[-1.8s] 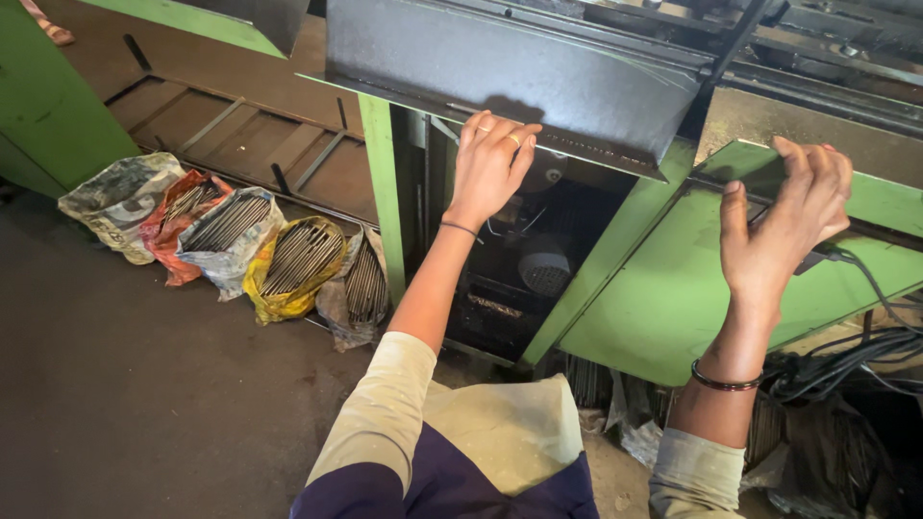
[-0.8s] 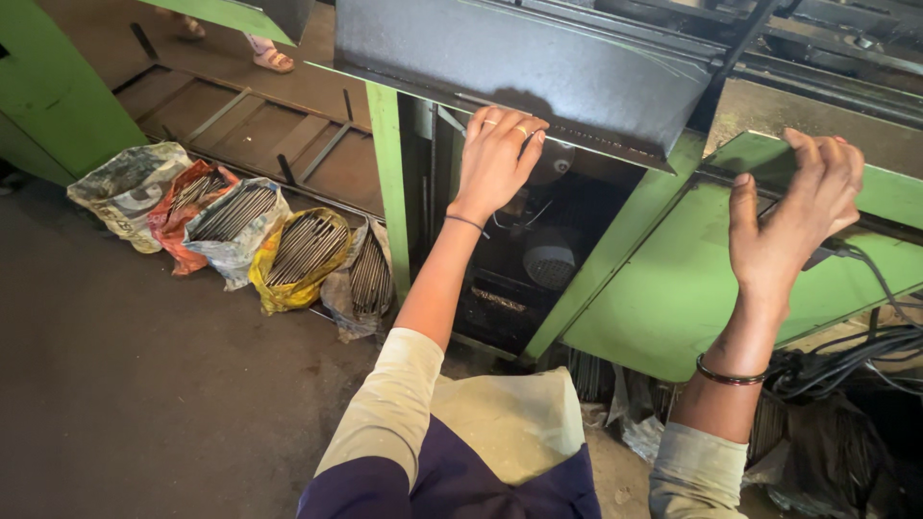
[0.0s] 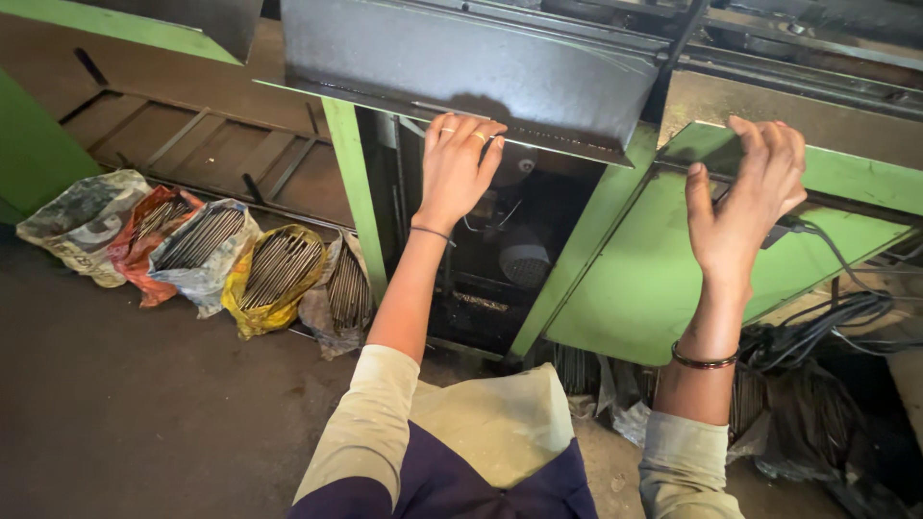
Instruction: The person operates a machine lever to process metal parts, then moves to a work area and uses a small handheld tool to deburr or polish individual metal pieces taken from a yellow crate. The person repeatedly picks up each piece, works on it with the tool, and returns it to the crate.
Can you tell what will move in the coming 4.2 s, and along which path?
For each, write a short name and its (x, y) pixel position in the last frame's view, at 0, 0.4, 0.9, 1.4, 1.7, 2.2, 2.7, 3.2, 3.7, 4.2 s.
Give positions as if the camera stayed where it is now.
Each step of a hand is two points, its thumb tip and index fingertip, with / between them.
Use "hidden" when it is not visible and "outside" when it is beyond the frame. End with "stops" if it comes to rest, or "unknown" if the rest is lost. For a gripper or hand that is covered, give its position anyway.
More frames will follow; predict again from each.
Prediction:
right hand: (692, 175)/(734, 130) (691, 172)/(734, 131) (692, 170)/(733, 126) (735, 146)/(732, 136) (734, 147)/(731, 135) (730, 149)/(732, 136) (727, 155)/(734, 134) stops

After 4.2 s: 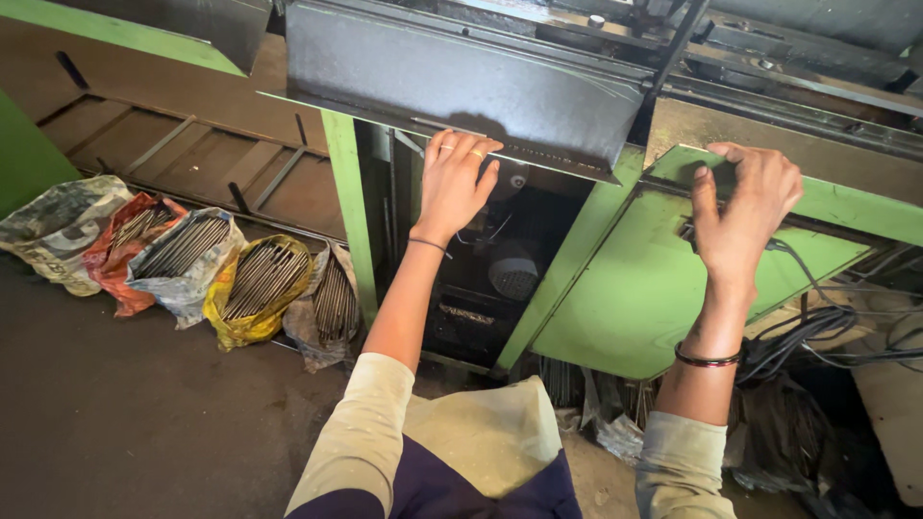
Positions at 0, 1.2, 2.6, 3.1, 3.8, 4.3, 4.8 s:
right hand: (702, 179)/(715, 159) (697, 187)/(714, 167) (734, 344)/(701, 316) (702, 345)/(698, 329) (671, 287)/(675, 289) (676, 394)/(753, 434) (704, 398)/(671, 406)

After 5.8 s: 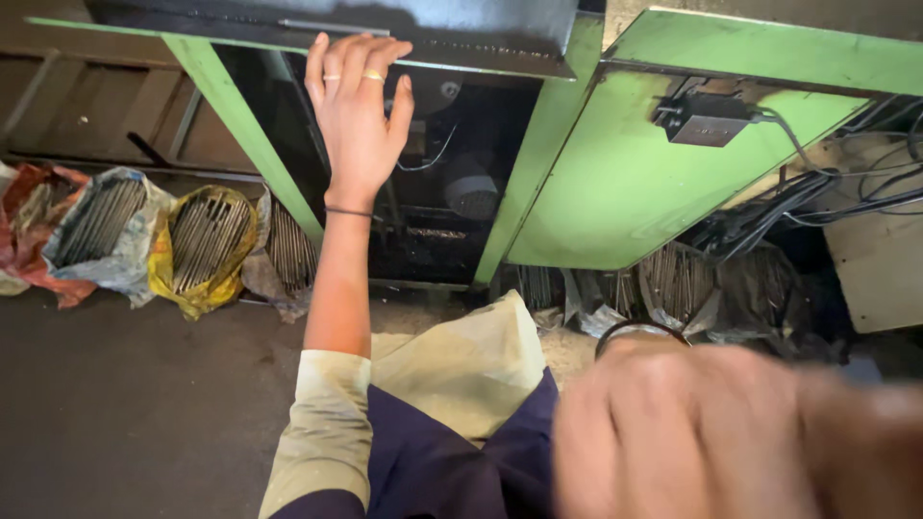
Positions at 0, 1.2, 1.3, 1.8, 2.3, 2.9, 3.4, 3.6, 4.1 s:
right hand: (807, 415)/(784, 476) (668, 264)/(688, 211) (691, 289)/(706, 240) (890, 189)/(888, 160) outside (548, 80)/(562, 71) (551, 53)/(557, 7) outside (641, 24)/(648, 26)

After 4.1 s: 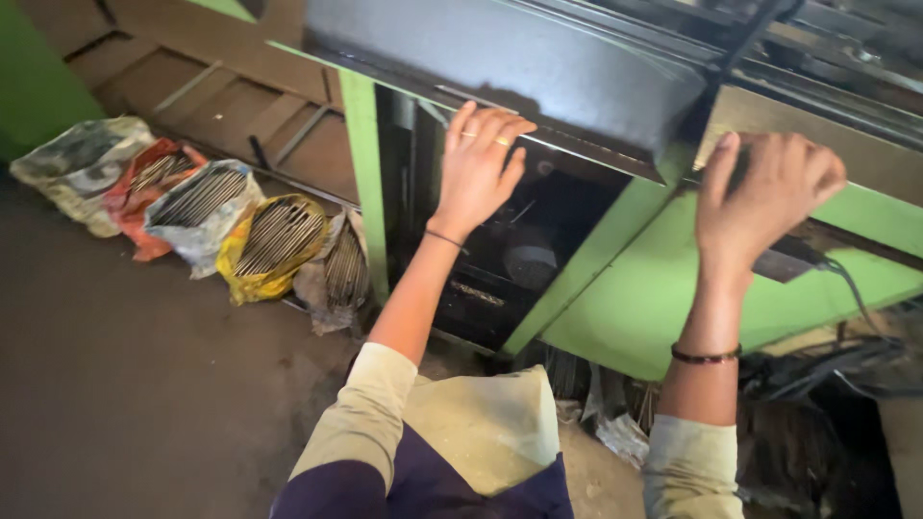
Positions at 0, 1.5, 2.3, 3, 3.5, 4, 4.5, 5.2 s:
left hand: (521, 152)/(528, 126) (524, 154)/(530, 125) (523, 154)/(529, 125) (526, 153)/(532, 124) (520, 169)/(529, 119) (530, 180)/(542, 123) (529, 191)/(545, 149) (528, 190)/(549, 145)
right hand: (732, 158)/(738, 161) (720, 169)/(738, 164) (720, 169)/(735, 169) (717, 173)/(735, 172) (705, 181)/(727, 178) (702, 182)/(723, 176) (689, 187)/(710, 184) (700, 190)/(714, 190)

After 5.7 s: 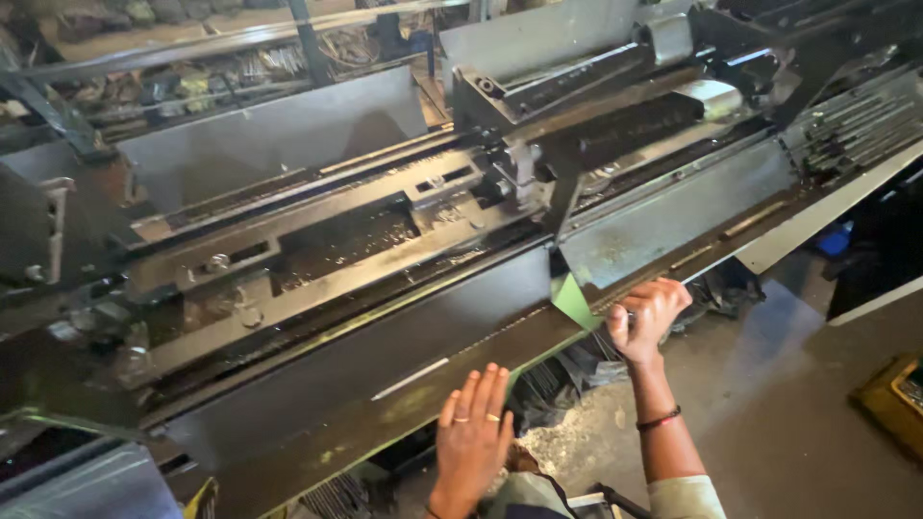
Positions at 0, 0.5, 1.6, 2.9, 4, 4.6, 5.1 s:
left hand: (509, 414)/(502, 369) (515, 422)/(504, 375) (713, 341)/(693, 293) outside outside outside outside
right hand: (613, 303)/(623, 302) (622, 300)/(630, 303) (741, 331)/(739, 305) outside outside outside outside

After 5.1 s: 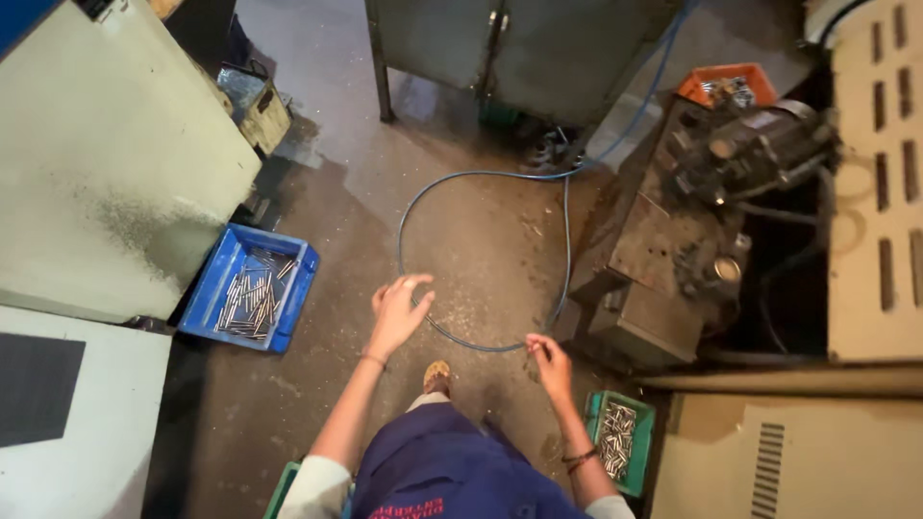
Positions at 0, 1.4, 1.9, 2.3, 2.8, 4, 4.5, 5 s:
small flat metal snap gauge: hidden outside outside outside (329, 8) (344, 443) outside outside
left hand: (430, 298)/(427, 281) outside outside outside (330, 16)/(327, 29) (334, 438)/(342, 448) outside outside
right hand: (531, 340)/(527, 332) outside outside outside outside (320, 424)/(320, 440) outside outside

